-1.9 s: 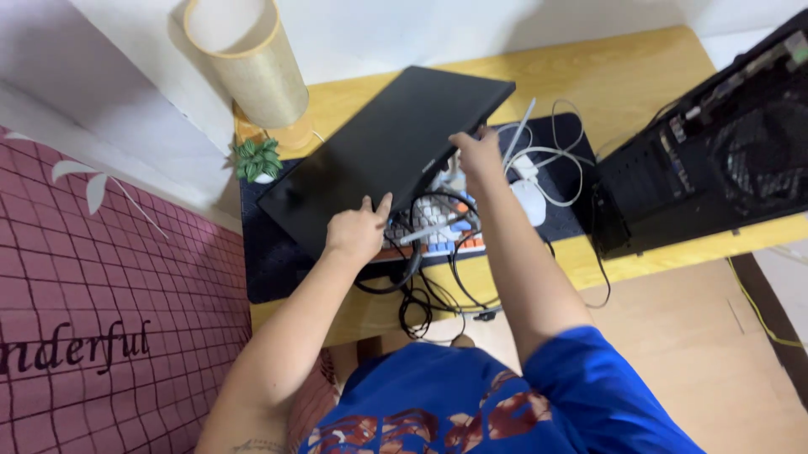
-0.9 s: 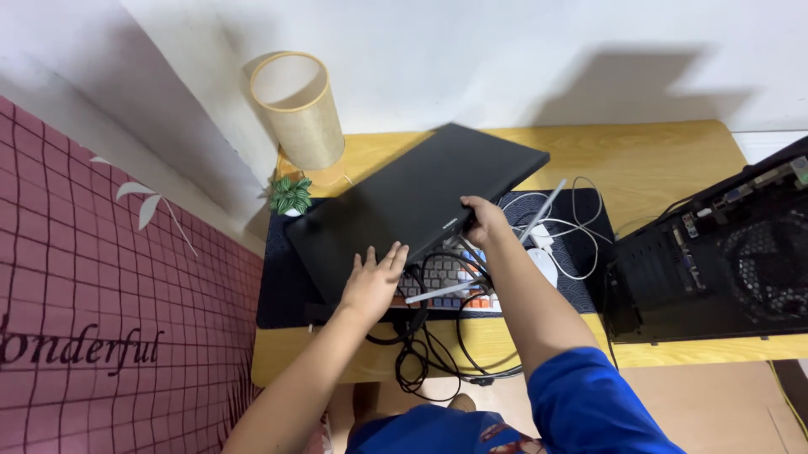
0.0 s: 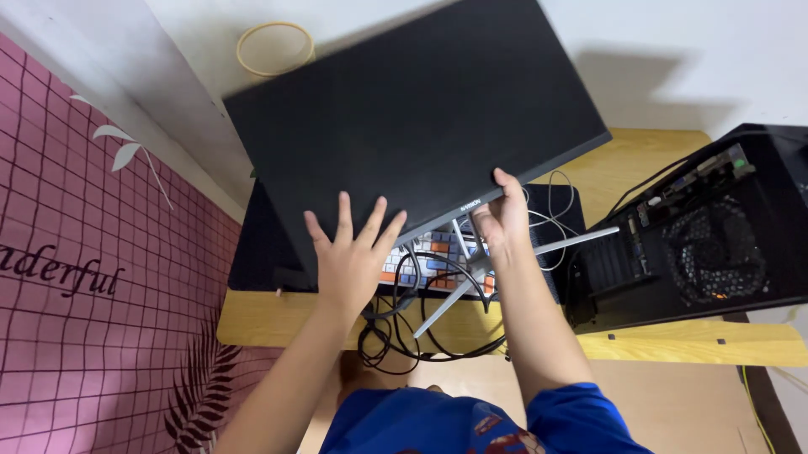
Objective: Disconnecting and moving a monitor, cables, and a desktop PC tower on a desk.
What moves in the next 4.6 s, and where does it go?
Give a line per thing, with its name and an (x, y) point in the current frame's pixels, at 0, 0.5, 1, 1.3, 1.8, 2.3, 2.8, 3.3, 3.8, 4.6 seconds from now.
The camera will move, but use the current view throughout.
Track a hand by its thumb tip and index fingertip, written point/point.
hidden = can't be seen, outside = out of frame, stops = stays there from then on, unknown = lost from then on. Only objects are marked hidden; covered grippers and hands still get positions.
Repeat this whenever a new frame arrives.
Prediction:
black monitor with silver stand: (417, 126) (461, 61) (469, 45) (476, 51) (493, 72) (483, 109) (512, 146) (518, 137) (507, 122) (499, 127)
black monitor video cable: (371, 328) (371, 328) (371, 328) (371, 328) (371, 328) (390, 209) (406, 107) (450, 48) (441, 48) (436, 58)
left hand: (371, 244)/(401, 212) (385, 210)/(380, 123) (306, 73)/(318, 83) (311, 76)/(325, 83) (333, 92)/(344, 97) (341, 157)/(333, 161) (373, 122)/(381, 126) (408, 72)/(415, 71) (387, 71)/(397, 70) (358, 44)/(382, 52)
right hand: (497, 170)/(485, 165) (548, 132)/(524, 111) (540, 136)/(511, 99) (534, 133)/(508, 107) (545, 132)/(518, 112) (549, 132)/(524, 110) (552, 144)/(523, 121) (546, 147)/(518, 127) (540, 149)/(520, 129) (530, 154)/(509, 136)

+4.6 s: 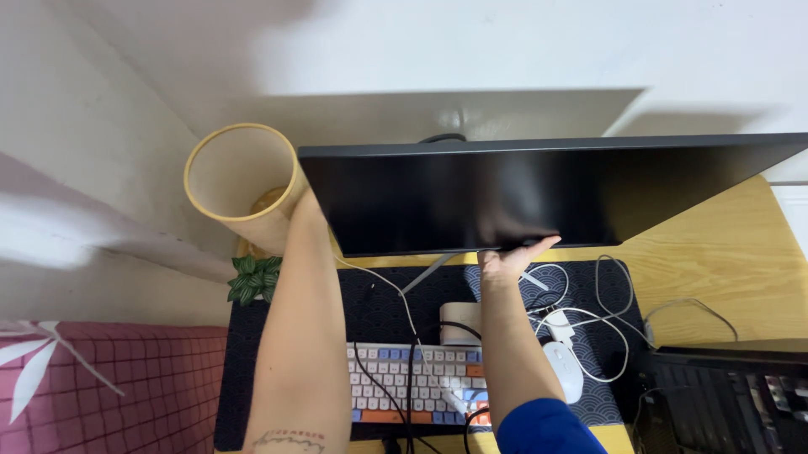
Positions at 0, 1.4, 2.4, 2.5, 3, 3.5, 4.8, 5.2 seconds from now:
black monitor with silver stand: (518, 193) (511, 183) (506, 179) (502, 178) stops
black power adapter with thin cord: (389, 404) (389, 404) (389, 404) (389, 404) (389, 404) (419, 423) (427, 423) (429, 418)
black monitor video cable: (442, 137) (380, 247) (380, 247) (380, 247) (380, 247) (380, 247) hidden hidden
left hand: (343, 131)/(373, 134) (309, 126)/(296, 114) (355, 246)/(335, 212) (351, 242)/(334, 209) (354, 241)/(352, 225) (394, 261)/(393, 256) (400, 243)/(395, 238) (402, 245)/(398, 237)
right hand: (562, 235)/(531, 204) (530, 203)/(503, 198) (529, 265)/(521, 254) (529, 265)/(519, 256) (490, 262)/(484, 247) (475, 264)/(468, 250) (396, 307)/(401, 286) (398, 310)/(404, 290)

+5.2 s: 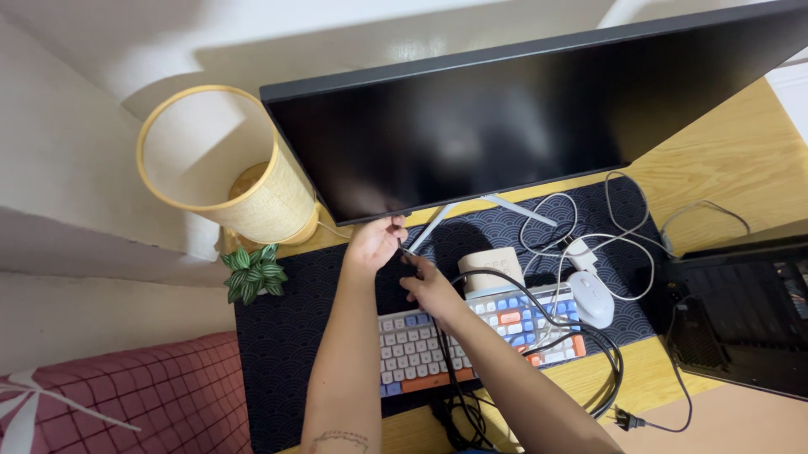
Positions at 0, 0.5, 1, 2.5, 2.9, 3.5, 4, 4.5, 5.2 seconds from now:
left hand: (394, 215)/(388, 207) (387, 214)/(380, 203) (374, 217)/(369, 209) (395, 209)/(389, 203) (397, 213)/(391, 207) (399, 210)/(395, 205) (396, 212)/(389, 205) (401, 212)/(394, 206) (401, 207)/(397, 206)

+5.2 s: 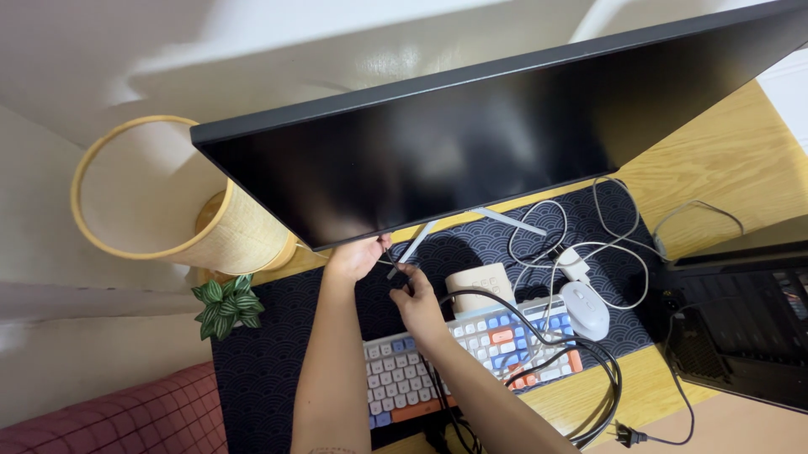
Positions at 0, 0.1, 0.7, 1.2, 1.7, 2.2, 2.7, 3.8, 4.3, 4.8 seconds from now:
black power adapter with thin cord: (442, 404) (443, 403) (439, 402) (441, 406) (440, 403) (442, 404) (441, 404) (429, 380) stops
left hand: (383, 224)/(379, 223) (382, 224)/(379, 222) (375, 214)/(379, 215) (368, 205)/(376, 206) (373, 206)/(377, 212) (374, 208)/(382, 209) (383, 213)/(387, 206) (376, 215)/(377, 226) (384, 223)/(385, 221) (378, 223)/(378, 221)
right hand: (391, 293)/(395, 270) (391, 293)/(394, 269) (391, 293)/(394, 269) (391, 290)/(395, 267) (391, 291)/(395, 268) (393, 290)/(397, 267) (393, 288)/(397, 265) (431, 217)/(425, 213) stops

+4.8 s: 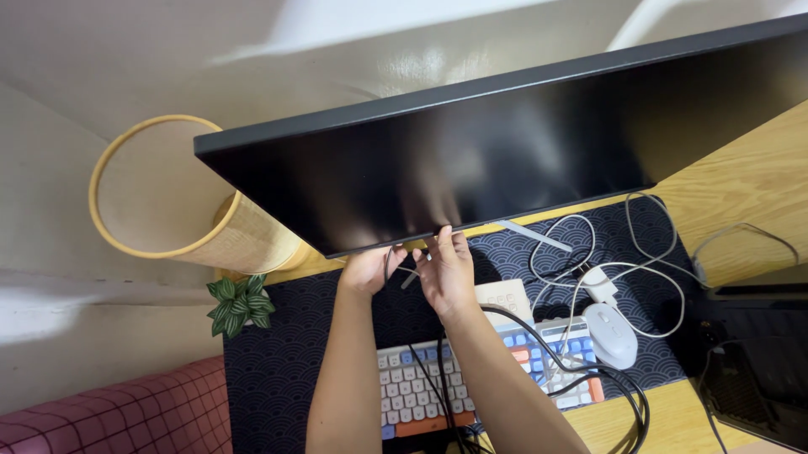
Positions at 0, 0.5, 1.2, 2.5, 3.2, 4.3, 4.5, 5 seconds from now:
black power adapter with thin cord: (439, 397) (436, 397) (433, 400) (432, 398) (440, 417) outside outside (453, 407)
thick black looped cable: (583, 367) (583, 367) (583, 367) (583, 367) (583, 367) (583, 367) (583, 367) (563, 373)
left hand: (395, 234)/(395, 232) (394, 237)/(395, 236) (386, 222)/(391, 224) (373, 210)/(385, 210) (397, 269)/(401, 250) (427, 395)/(429, 382) (441, 406)/(438, 383) (441, 407)/(428, 380)
right hand: (449, 227)/(441, 223) (447, 227)/(438, 225) (443, 228)/(436, 225) (443, 224)/(437, 220) (421, 270)/(427, 254) outside outside (491, 425)/(487, 403)

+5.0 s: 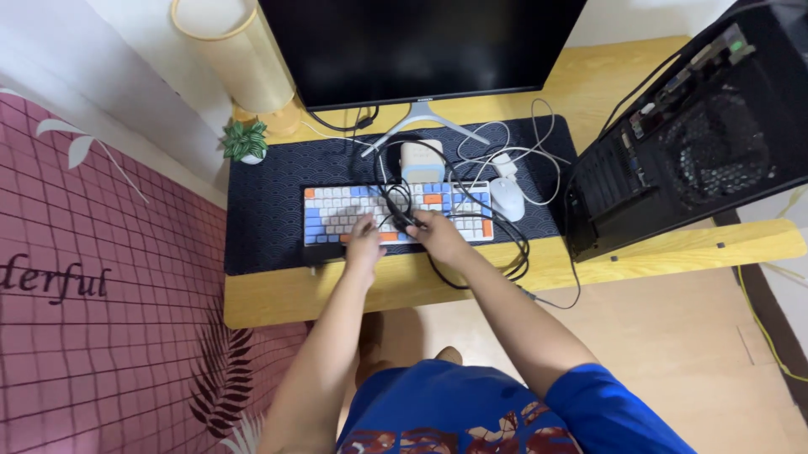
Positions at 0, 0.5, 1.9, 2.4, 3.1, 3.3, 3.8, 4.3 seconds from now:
black power adapter with thin cord: (385, 224) (364, 227) (373, 264) (381, 261) (361, 216) (375, 219) (415, 191) (435, 166)
thick black looped cable: (477, 227) (477, 226) (461, 207) (463, 208) (474, 229) (470, 224) (461, 210) (480, 203)
left hand: (377, 227)/(372, 213) (376, 190)/(370, 184) (382, 191)/(377, 183) (401, 246)/(402, 253) (358, 164)/(364, 175) (378, 181)/(385, 186) (413, 153)/(420, 156) (417, 129)/(423, 127)
right hand: (408, 230)/(409, 221) (424, 205)/(425, 189) (440, 184)/(444, 187) (462, 166)/(460, 168) (437, 208)/(426, 203) (435, 196)/(431, 201) (463, 154)/(450, 141) (474, 151)/(481, 136)

